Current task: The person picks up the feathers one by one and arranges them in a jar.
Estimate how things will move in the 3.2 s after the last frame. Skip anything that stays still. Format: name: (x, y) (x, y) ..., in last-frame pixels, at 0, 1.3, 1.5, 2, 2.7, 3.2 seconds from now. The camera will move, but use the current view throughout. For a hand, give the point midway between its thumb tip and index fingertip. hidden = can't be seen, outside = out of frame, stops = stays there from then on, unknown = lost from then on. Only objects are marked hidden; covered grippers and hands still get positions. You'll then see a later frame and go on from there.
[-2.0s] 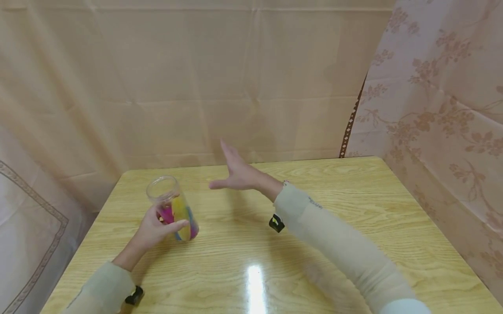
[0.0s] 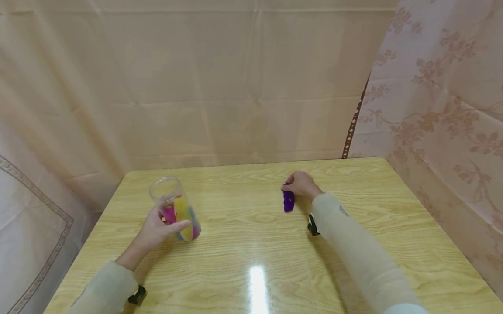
purple feather: (288, 199) (292, 197) (292, 198) (295, 196) (275, 185) (264, 176)
right hand: (285, 187) (285, 187) (285, 187) (284, 185) (270, 171) (260, 162)

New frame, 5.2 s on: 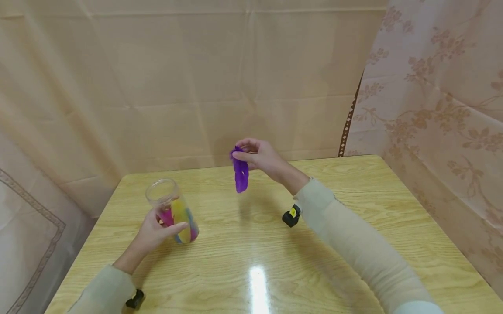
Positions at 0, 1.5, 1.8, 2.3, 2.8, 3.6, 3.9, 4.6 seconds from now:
purple feather: (240, 170) (197, 162) (186, 165) (161, 166) (160, 183) (164, 195) (162, 198) (169, 199)
right hand: (235, 152) (186, 148) (176, 147) (158, 150) (151, 165) (151, 173) (150, 176) (156, 177)

